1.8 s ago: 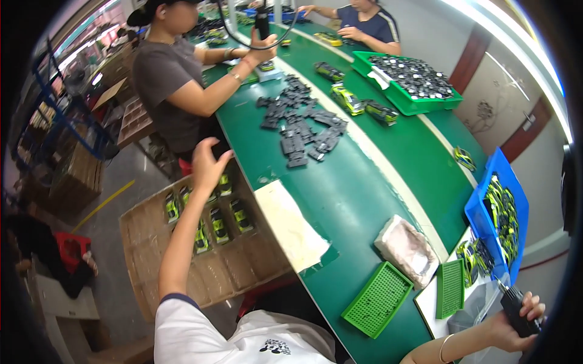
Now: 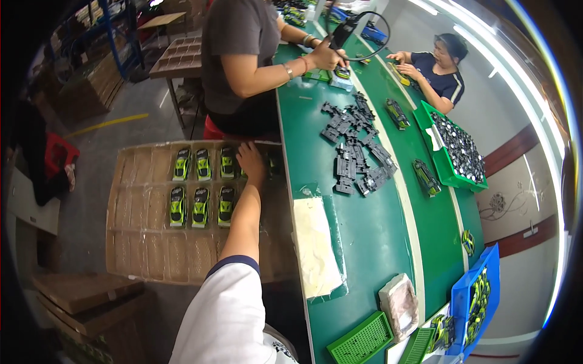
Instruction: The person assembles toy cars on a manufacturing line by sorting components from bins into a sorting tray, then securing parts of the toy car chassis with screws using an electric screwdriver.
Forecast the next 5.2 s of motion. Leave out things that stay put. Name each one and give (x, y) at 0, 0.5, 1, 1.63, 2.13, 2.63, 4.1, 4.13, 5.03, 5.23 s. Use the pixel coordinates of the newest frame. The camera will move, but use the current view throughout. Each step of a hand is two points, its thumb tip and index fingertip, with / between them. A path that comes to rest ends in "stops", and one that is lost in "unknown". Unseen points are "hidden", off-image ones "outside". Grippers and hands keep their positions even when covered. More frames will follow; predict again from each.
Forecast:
lime green toy car: (426, 177) (426, 177) (424, 184) (414, 307) (410, 311) (407, 307) stops
left hand: (261, 151)/(250, 145) (302, 118)/(294, 108) (410, 179)/(422, 173) (395, 305)/(412, 299) (389, 309)/(414, 298) (399, 297)/(414, 293) (392, 308)/(414, 296) (391, 307)/(414, 296) stops

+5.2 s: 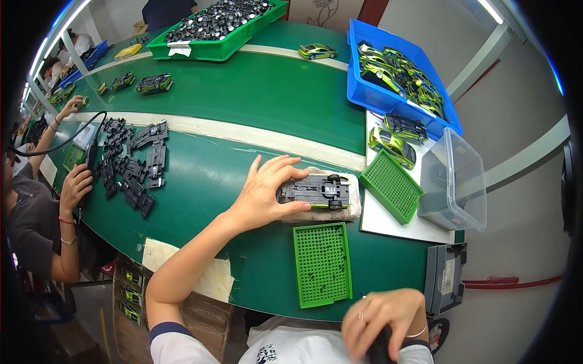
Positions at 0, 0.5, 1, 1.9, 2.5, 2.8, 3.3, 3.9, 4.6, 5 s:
black electric screwdriver: (380, 348) (373, 333) (373, 333) (373, 333) (379, 342) (420, 338) (436, 270) (434, 272) (395, 222) (379, 225)
lime green toy car: (314, 192) (304, 192) (295, 184) (305, 190) stops
green perforated screw tray: (322, 264) (322, 264) (322, 264) (322, 264) (322, 264) (322, 264) (322, 264) (322, 264) (303, 278) (310, 263)
left hand: (302, 206)/(301, 174) (289, 196)/(287, 169) (286, 196)/(289, 169) (282, 213)/(286, 171) (284, 213)/(293, 152) (280, 209)/(291, 150) (285, 222)/(297, 155) (310, 263)/(327, 226) (288, 261)/(277, 249) (277, 213)/(264, 203)
right hand: (394, 358)/(359, 344) (313, 204)/(331, 178) (308, 203)/(312, 169) (327, 207)/(331, 167) (395, 353)/(365, 347) (409, 339)/(402, 342) (443, 295)/(434, 243) (429, 302)/(426, 245) (399, 290)/(357, 202) (375, 282)/(331, 207)

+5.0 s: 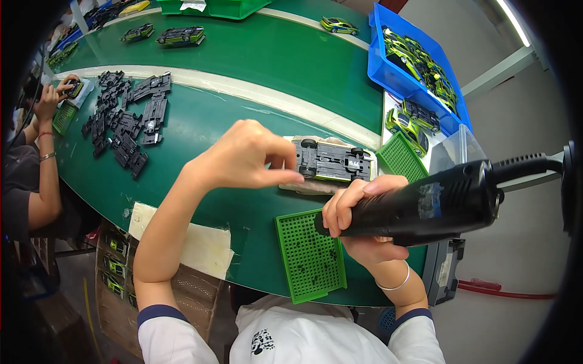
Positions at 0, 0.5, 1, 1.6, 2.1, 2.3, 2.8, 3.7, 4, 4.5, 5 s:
black electric screwdriver: (414, 207) (428, 197) (409, 93) (384, 84) (454, 185) (426, 190) (415, 186) (455, 140) (448, 133) (459, 134) (524, 173)
lime green toy car: (332, 162) (327, 162) (324, 165) (319, 167) (333, 161) (332, 162) (330, 162) (330, 165) stops
left hand: (295, 181)/(282, 169) (287, 191)/(311, 132) (297, 187)/(310, 140) (299, 189)/(304, 151) (296, 186)/(315, 138) (295, 188)/(316, 138) (295, 188)/(315, 139) (305, 186)/(328, 161) (303, 184)/(326, 160) (302, 184)/(323, 158) (349, 155)/(342, 149)
right hand: (413, 268)/(369, 181) (423, 268)/(390, 169) (414, 168)/(337, 74) (385, 145)/(318, 85) (470, 270)/(430, 144) (436, 258)/(393, 165) (416, 248)/(374, 167) (458, 181)/(418, 120) (455, 167)/(412, 120) (474, 177)/(428, 114) (546, 244)/(560, 158)

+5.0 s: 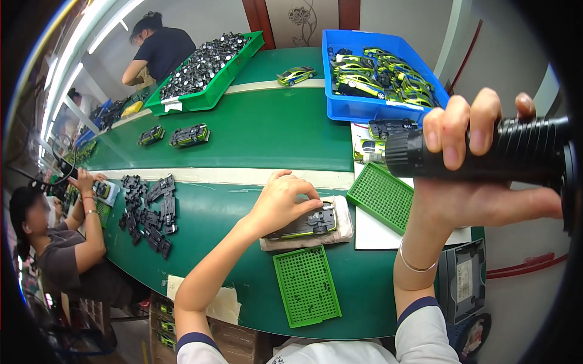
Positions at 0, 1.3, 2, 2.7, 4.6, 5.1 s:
black electric screwdriver: (483, 151) (475, 140) (472, 136) (479, 138) hidden hidden
lime green toy car: (301, 222) (308, 213) (205, 154) (277, 146) (128, 284) outside
left hand: (319, 205)/(314, 200) (287, 234)/(271, 197) (207, 165)/(214, 146) (260, 161)/(264, 123) (133, 290)/(108, 273) outside
right hand: (554, 228)/(524, 89) (558, 202)/(540, 99) (559, 196)/(532, 91) (560, 200)/(519, 97) unknown

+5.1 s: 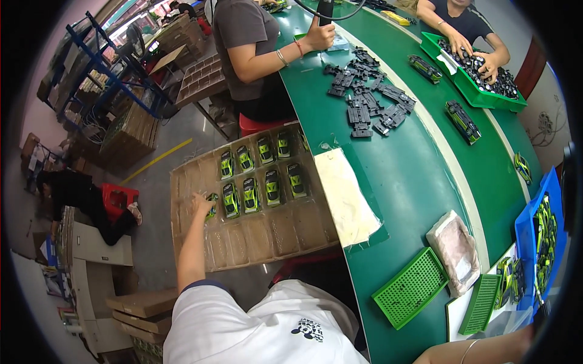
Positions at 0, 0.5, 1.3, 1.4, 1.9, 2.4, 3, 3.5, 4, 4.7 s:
lime green toy car: (463, 122) (463, 122) (479, 162) (480, 168) (480, 217) (472, 216) (471, 217) (477, 216) (480, 219) (461, 251)
left hand: (215, 203)/(194, 193) (361, 103)/(360, 91) (472, 165)/(470, 151) (474, 171)/(471, 157) (482, 200)/(478, 212) (470, 192)/(471, 214) (470, 198)/(468, 215) (470, 191)/(479, 219) (477, 202)/(481, 216) (445, 260)/(461, 249)

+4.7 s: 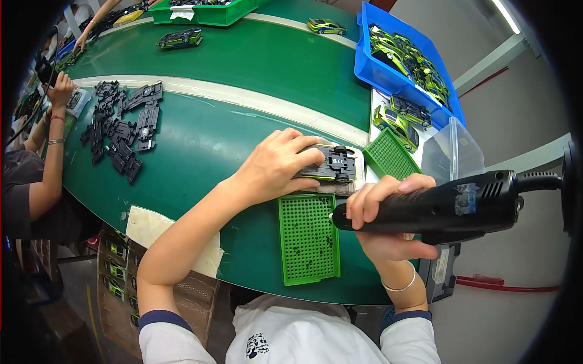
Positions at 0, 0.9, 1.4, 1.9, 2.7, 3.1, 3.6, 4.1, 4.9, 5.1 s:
black electric screwdriver: (433, 207) (404, 191) (439, 215) (441, 201) (339, 65) (326, 60) (422, 187) (393, 173) (417, 187) (420, 189)
lime green toy car: (317, 164) (312, 160) (313, 161) (313, 161) (305, 164) (303, 167) (318, 163) stops
left hand: (311, 183)/(315, 161) (285, 187)/(297, 133) (310, 215)/(305, 210) (309, 210)/(312, 182) (288, 189)/(290, 146) (287, 188)/(289, 154) (290, 187)/(295, 138) (287, 189)/(291, 139) (305, 219)/(306, 204) (305, 212)/(302, 207)
right hand: (441, 273)/(404, 186) (408, 258)/(366, 175) (457, 302)/(428, 181) (462, 295)/(432, 161) (333, 128)/(293, 82) (307, 132)/(285, 89) (450, 279)/(399, 153) (404, 239)/(355, 160) (414, 258)/(365, 166) (415, 267)/(368, 169)

